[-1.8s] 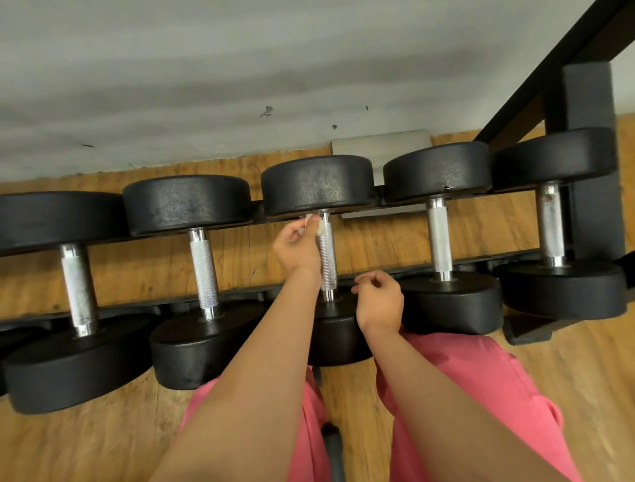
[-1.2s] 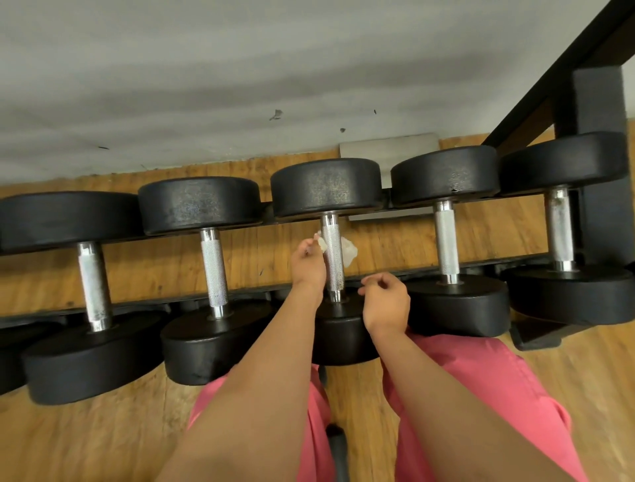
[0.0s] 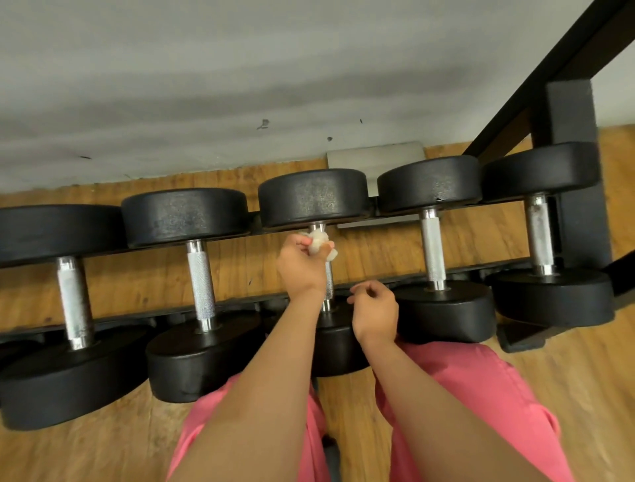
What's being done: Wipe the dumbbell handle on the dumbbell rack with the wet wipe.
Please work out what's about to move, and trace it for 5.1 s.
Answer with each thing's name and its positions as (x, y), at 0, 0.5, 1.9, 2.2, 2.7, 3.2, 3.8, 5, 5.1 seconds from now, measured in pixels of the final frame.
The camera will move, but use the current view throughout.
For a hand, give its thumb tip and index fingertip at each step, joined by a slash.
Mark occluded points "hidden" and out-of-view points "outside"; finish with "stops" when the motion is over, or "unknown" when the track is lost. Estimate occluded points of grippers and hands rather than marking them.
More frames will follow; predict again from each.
white wet wipe: (319, 242) (330, 289) (467, 190) (414, 195) (471, 251) (448, 279) (460, 297) (444, 257) (446, 274)
left hand: (331, 240)/(314, 242) (336, 292)/(323, 288) (390, 299)/(372, 301) (395, 295)/(368, 293) (397, 295)/(369, 293) (416, 272)/(420, 277) (416, 281)/(427, 287) (438, 276)/(443, 282) (438, 276)/(443, 281)
right hand: (360, 289)/(349, 292) (354, 289)/(346, 292) (470, 198)/(473, 190) (428, 209)/(422, 201) (476, 254)/(478, 253) (454, 284)/(460, 282) (459, 308)/(475, 302) (447, 266)/(445, 262) (447, 285)/(444, 278)

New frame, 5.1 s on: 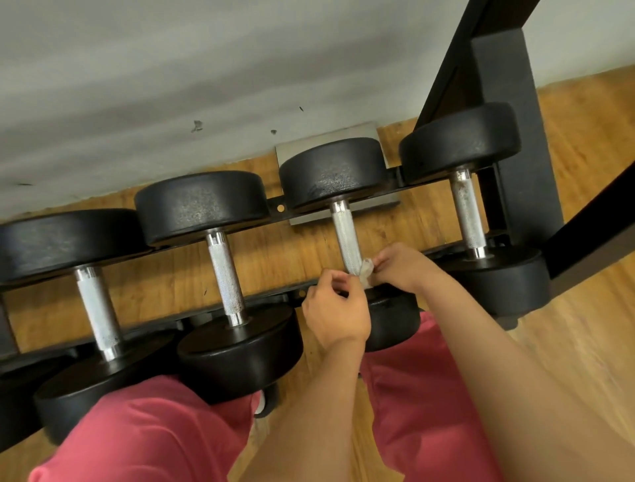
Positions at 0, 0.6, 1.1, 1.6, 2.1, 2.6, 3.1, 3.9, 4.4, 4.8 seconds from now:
white wet wipe: (365, 270) (366, 255) (364, 270) (367, 271) (365, 270) (366, 267) (362, 250) (364, 243) (362, 241) (360, 236)
left hand: (351, 275)/(353, 280) (351, 273)/(352, 277) (341, 276)/(349, 279) (337, 271)/(339, 280) (337, 273)/(342, 284) stops
right hand: (368, 282)/(363, 275) (366, 265)/(363, 262) (366, 282)/(367, 278) (360, 285)/(371, 284) (356, 289)/(366, 278) (363, 287)/(361, 275) (357, 269)/(362, 256) (355, 257)/(364, 247) (360, 246)/(356, 247) (360, 240)/(357, 236)

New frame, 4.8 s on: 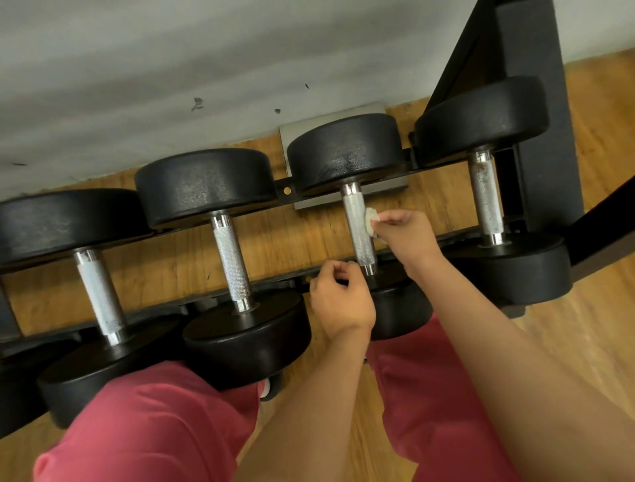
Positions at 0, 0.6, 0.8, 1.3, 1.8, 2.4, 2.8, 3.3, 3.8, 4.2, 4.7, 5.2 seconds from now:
white wet wipe: (371, 221) (366, 214) (366, 207) (362, 194) (356, 187) (359, 191) (361, 203) (366, 227) (369, 249) (368, 257) (367, 265) (330, 260)
left hand: (348, 262)/(353, 273) (349, 262)/(354, 273) (349, 262)/(356, 274) (348, 262)/(355, 274) (348, 262)/(355, 273) (347, 261)/(355, 272) (350, 260)/(355, 272) (347, 262)/(354, 271) (346, 263)/(354, 271) (347, 262)/(354, 271) (335, 263)/(338, 252) (331, 259)/(326, 256)
right hand: (371, 225)/(368, 221) (365, 219)/(364, 214) (365, 213)/(362, 207) (360, 201)/(360, 196) (353, 189)/(361, 187) (357, 193)/(363, 188) (359, 211)/(363, 205) (360, 234)/(372, 228) (369, 256)/(373, 242) (369, 267)/(374, 252) (374, 266)/(385, 264) (397, 248)/(390, 251)

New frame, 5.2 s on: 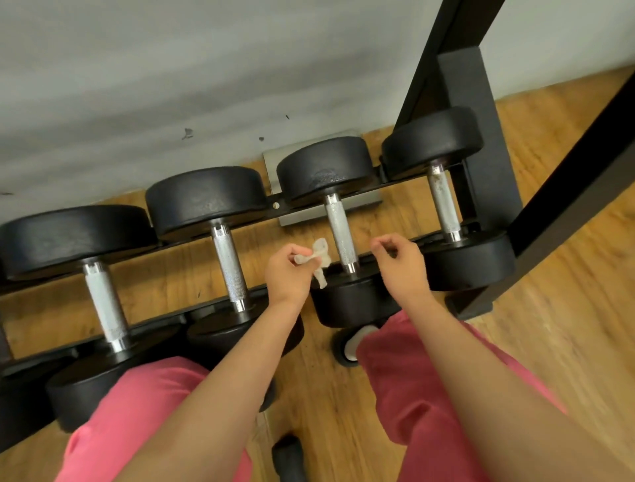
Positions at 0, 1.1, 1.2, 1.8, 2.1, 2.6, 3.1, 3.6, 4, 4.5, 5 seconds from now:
white wet wipe: (317, 258) (341, 268) (347, 268) (349, 269) (350, 268) (349, 267) (345, 268) (345, 266) (343, 261) (341, 253) (343, 253)
left hand: (318, 258)/(314, 255) (351, 268)/(346, 262) (353, 266)/(342, 260) (353, 269)/(342, 261) (363, 266)/(348, 258) (362, 266)/(343, 273) (355, 270)/(344, 261) (356, 267)/(345, 260) (354, 256)/(340, 252) (355, 250)/(341, 246) (354, 249)/(339, 242)

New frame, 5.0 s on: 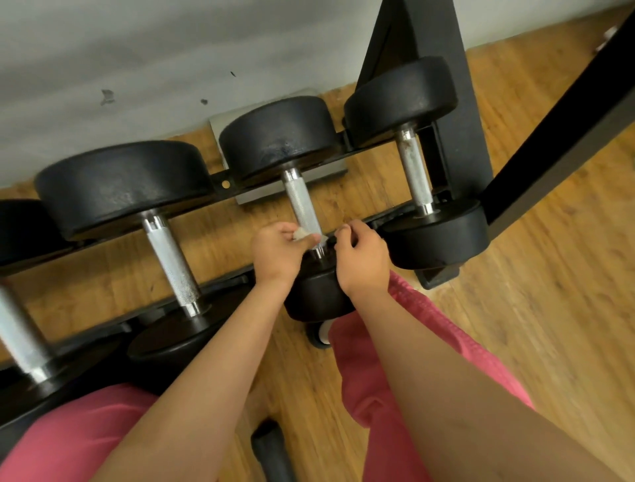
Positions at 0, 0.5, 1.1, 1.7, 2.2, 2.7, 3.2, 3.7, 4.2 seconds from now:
white wet wipe: (308, 238) (302, 219) (301, 228) (307, 227) (303, 223) (300, 200) (287, 188) (279, 180) (287, 178)
left hand: (319, 232)/(302, 224) (308, 212)/(294, 205) (312, 221)/(303, 223) (314, 223)/(299, 219) (310, 227)/(298, 225) (301, 201)/(289, 199) (288, 188)/(288, 189) (284, 176)/(291, 179) (295, 172)/(289, 174)

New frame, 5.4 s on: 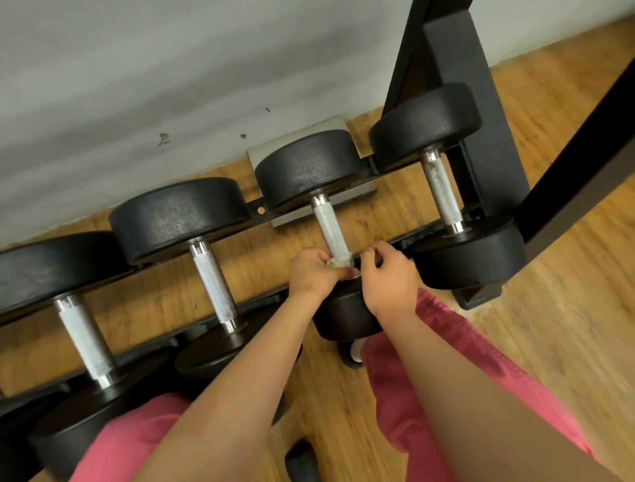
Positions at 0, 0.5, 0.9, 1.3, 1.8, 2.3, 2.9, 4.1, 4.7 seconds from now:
white wet wipe: (340, 263) (339, 266) (420, 259) (452, 276) (435, 282) (467, 257) (426, 277) (464, 212) (466, 212)
left hand: (357, 269)/(338, 265) (343, 262)/(342, 264) (411, 249)/(410, 251) (381, 254)/(375, 270) (372, 260)/(370, 274) (373, 260)/(374, 273) (376, 260)/(375, 274) (435, 222)/(411, 229) (426, 231)/(412, 227)
right hand: (370, 250)/(365, 263) (349, 253)/(344, 252) (422, 264)/(418, 251) (463, 286)/(461, 283) (451, 302)/(450, 299) (478, 269)/(479, 261) (438, 275)/(437, 280) (459, 224)/(462, 214) (467, 218)/(465, 208)

